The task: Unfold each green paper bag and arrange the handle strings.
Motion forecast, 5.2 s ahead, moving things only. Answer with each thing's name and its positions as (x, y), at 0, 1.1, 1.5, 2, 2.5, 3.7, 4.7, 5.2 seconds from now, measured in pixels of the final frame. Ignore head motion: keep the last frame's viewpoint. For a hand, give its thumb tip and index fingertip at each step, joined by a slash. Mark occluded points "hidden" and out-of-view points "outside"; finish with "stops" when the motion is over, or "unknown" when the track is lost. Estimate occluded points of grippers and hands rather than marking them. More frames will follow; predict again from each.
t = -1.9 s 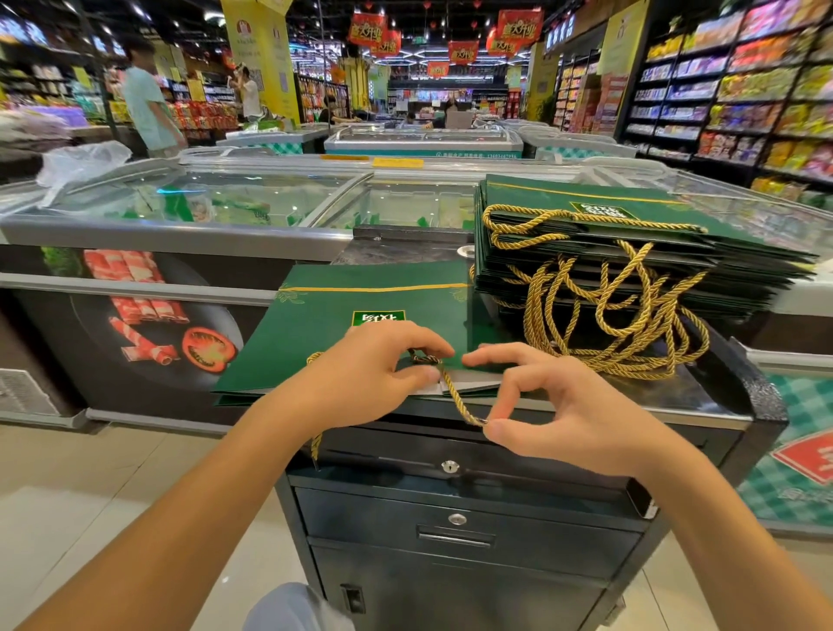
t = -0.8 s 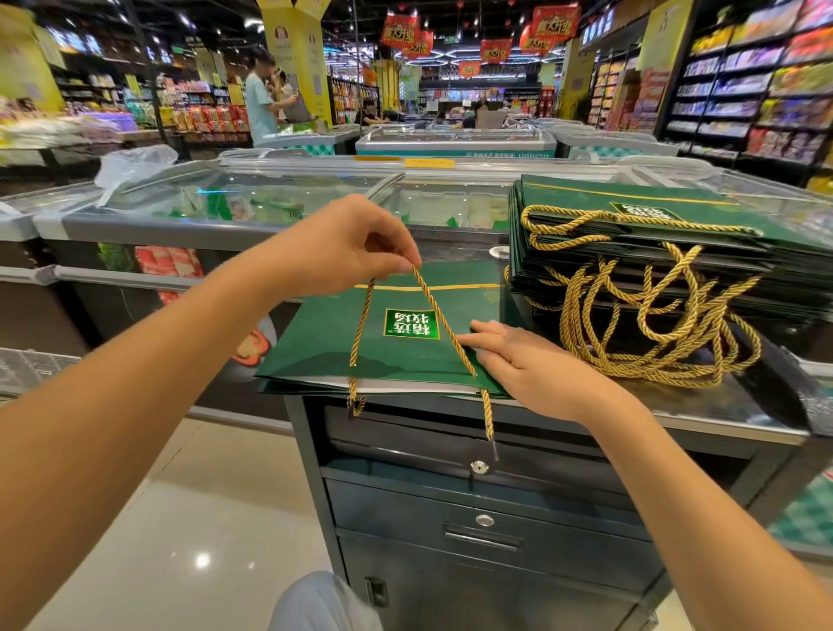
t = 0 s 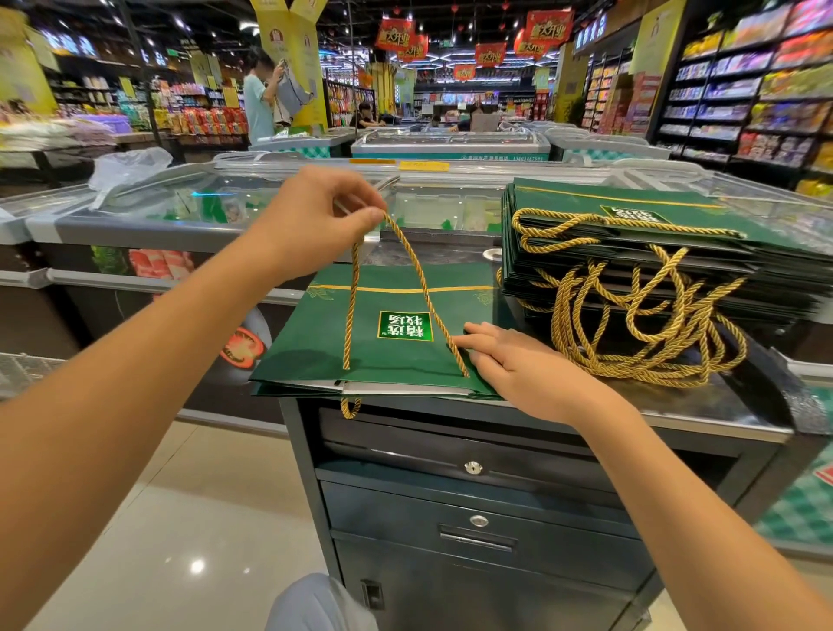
green paper bag with gold rope handles: (388, 332) (401, 309) (437, 219) (360, 273) (369, 327) (382, 334) (387, 334) (380, 334)
left hand: (378, 211)/(385, 208) (238, 321)/(255, 294) (363, 348)/(369, 346) (252, 329)/(260, 294) (275, 339)/(286, 328) (383, 331)/(399, 316) (350, 326)/(352, 306) (302, 360)/(275, 337)
right hand: (474, 347)/(446, 333) (386, 333)/(365, 279) (484, 199)/(486, 169) (419, 306)/(430, 288) (472, 345)/(465, 350) (403, 347)/(402, 349) (406, 263)/(410, 276) (432, 286)/(415, 280)

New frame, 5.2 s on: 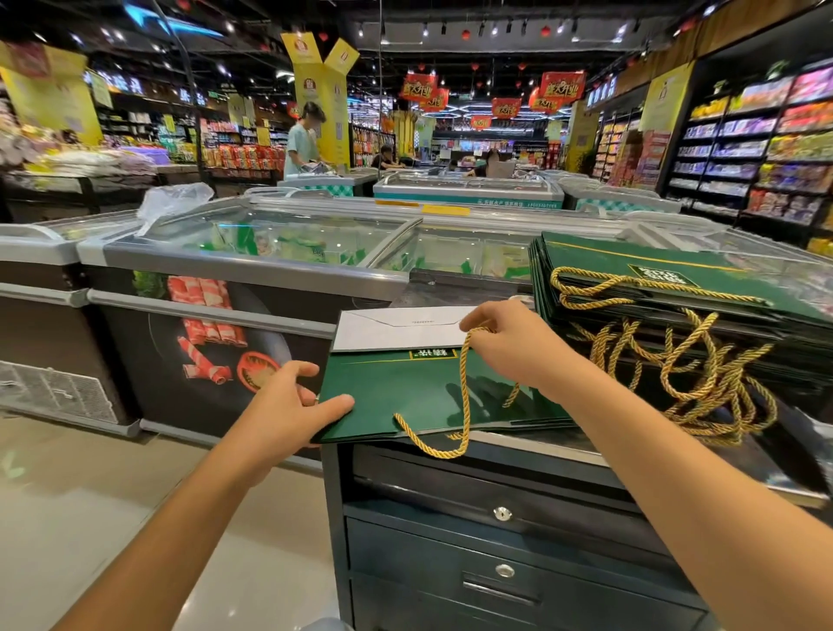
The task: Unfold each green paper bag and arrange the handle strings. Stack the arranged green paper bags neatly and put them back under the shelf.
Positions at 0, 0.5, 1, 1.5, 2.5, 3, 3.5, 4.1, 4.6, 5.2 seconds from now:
green paper bag with gold rope handles: (423, 375) (431, 332) (476, 257) (495, 211) (676, 256) (647, 276) (644, 292) (663, 267) (655, 293) (654, 269)
left hand: (350, 396)/(322, 372) (339, 297)/(337, 287) (425, 347)/(383, 320) (397, 278)/(383, 242) (598, 224)/(595, 206) (643, 277)/(631, 256) (632, 303)/(624, 275) (600, 244)/(599, 246) (605, 240)/(602, 238) (584, 234)/(578, 240)
right hand: (475, 333)/(457, 326) (403, 351)/(389, 283) (562, 212)/(562, 171) (627, 194)/(660, 147) (786, 269)/(792, 251) (657, 279)/(662, 262) (648, 308)/(655, 280) (690, 264)/(689, 263) (659, 258)/(656, 250) (673, 252)/(672, 255)

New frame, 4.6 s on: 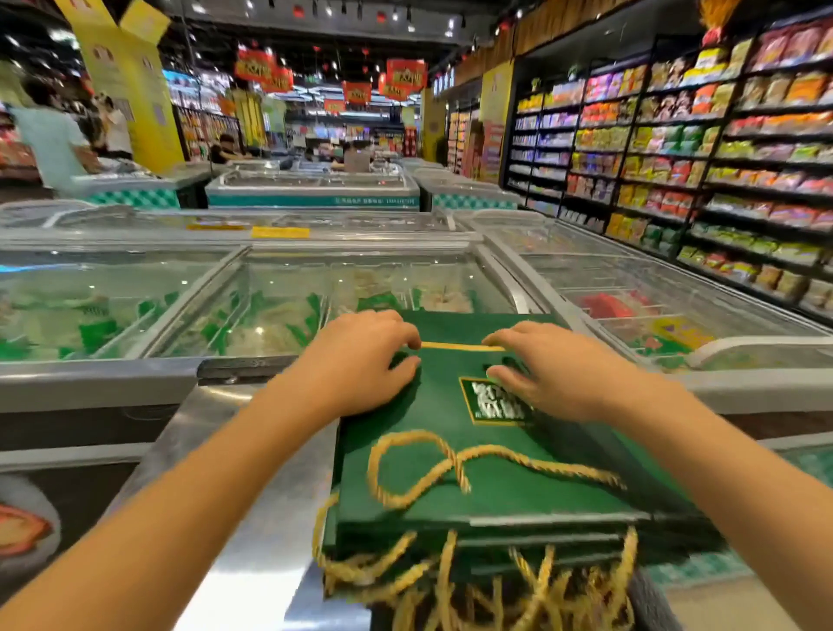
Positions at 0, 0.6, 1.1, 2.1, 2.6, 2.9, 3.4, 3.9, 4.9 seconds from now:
green paper bag with gold rope handles: (488, 416) (480, 413) (494, 428) (397, 410) (141, 465) (141, 502) (186, 514) (166, 483) (153, 485)
stack of large green paper bags: (492, 475) (492, 475) (502, 437) (402, 426) (126, 490) (126, 536) (178, 550) (162, 518) (145, 526)
stack of small green paper bags: (506, 601) (506, 601) (506, 601) (506, 601) (506, 601) (506, 601) (506, 601) (506, 601) (474, 395)
left hand: (419, 354)/(420, 342) (390, 357)/(389, 350) (391, 383)/(365, 333) (262, 370)/(260, 304) outside/(13, 360) (2, 485)/(31, 421) (48, 484)/(78, 444) (195, 400)/(211, 397) (432, 371)/(417, 417)
right hand: (488, 367)/(485, 343) (500, 366)/(501, 354) (556, 378)/(563, 342) (473, 352)/(490, 294) (221, 399)/(289, 329) (189, 436)/(264, 379) (249, 469)/(288, 434) (338, 417)/(351, 413) (517, 390)/(526, 385)

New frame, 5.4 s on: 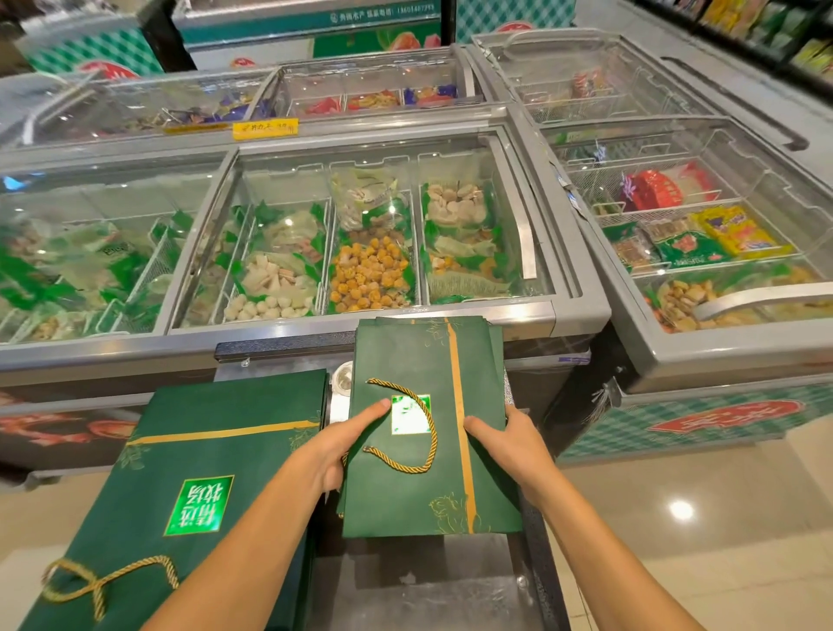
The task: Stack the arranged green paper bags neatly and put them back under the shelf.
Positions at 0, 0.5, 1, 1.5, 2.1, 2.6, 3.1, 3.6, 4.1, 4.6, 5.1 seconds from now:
stack of large green paper bags: (203, 526) (203, 526) (203, 526) (203, 526) (203, 526) (203, 526) (191, 619) (182, 625) outside outside outside
stack of small green paper bags: (427, 424) (435, 429) (392, 432) (225, 437) (178, 483) (201, 476) (214, 479) (204, 478) (131, 488) outside outside
left hand: (399, 405)/(395, 431) (400, 425)/(390, 428) (334, 424)/(335, 418) (136, 434)/(174, 442) (114, 475)/(149, 482) (103, 452)/(138, 454) (129, 469)/(161, 474) (124, 468)/(158, 473) (23, 489)/(80, 494) outside outside
right hand: (462, 418)/(475, 411) (468, 420)/(480, 410) (425, 416)/(441, 386) (260, 428)/(287, 384) (187, 470)/(243, 439) (216, 463)/(319, 422) (243, 464)/(302, 471) (226, 463)/(275, 467) (152, 475)/(201, 476) outside outside

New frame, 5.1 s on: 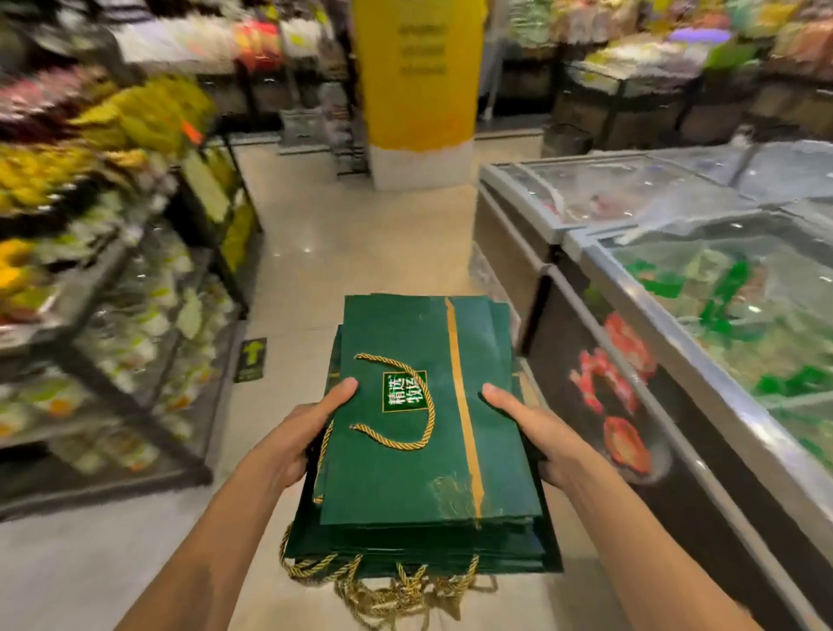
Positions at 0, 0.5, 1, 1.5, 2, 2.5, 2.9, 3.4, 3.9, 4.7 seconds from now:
stack of large green paper bags: (423, 546) (283, 478) (200, 479) outside outside outside outside outside outside outside
stack of small green paper bags: (424, 406) (216, 361) (59, 394) outside outside outside outside outside outside outside
left hand: (352, 384)/(362, 407) (136, 370)/(168, 389) outside/(4, 457) outside outside outside outside outside outside outside
right hand: (473, 387)/(467, 406) (251, 324)/(268, 348) (78, 346)/(103, 367) outside outside outside outside outside outside outside

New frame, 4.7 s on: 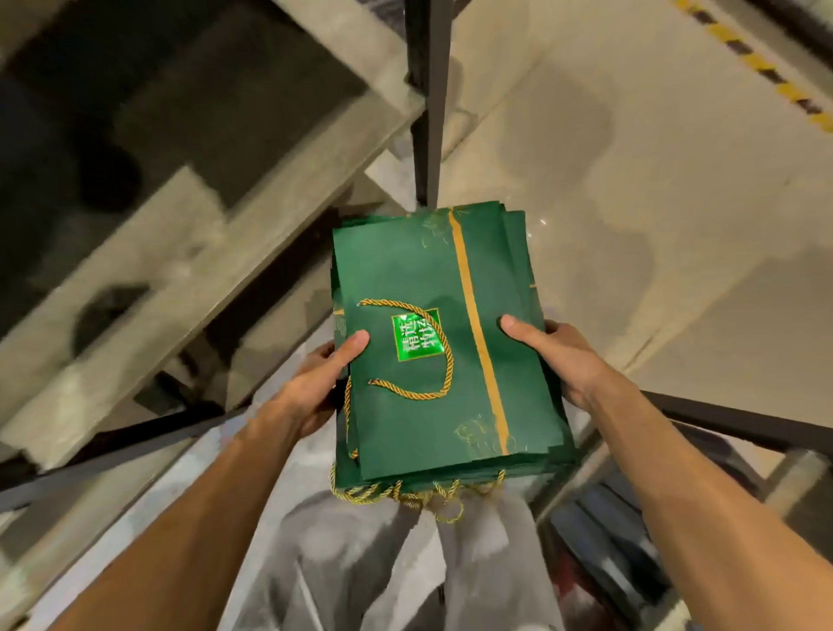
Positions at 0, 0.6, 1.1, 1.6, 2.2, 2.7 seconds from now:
stack of large green paper bags: (453, 476) (379, 358) (341, 319) (338, 321) (337, 316) (319, 305)
stack of small green paper bags: (440, 341) (342, 291) (295, 270) (294, 274) (292, 272) (275, 265)
left hand: (367, 339)/(377, 340) (295, 305)/(309, 302) (253, 289)/(274, 291) (273, 316)/(291, 318) (274, 315)/(298, 318) (253, 302)/(275, 309)
right hand: (501, 326)/(501, 328) (363, 264)/(378, 263) (304, 239)/(322, 238) (327, 257)/(347, 246) (330, 256)/(347, 248) (310, 242)/(327, 249)

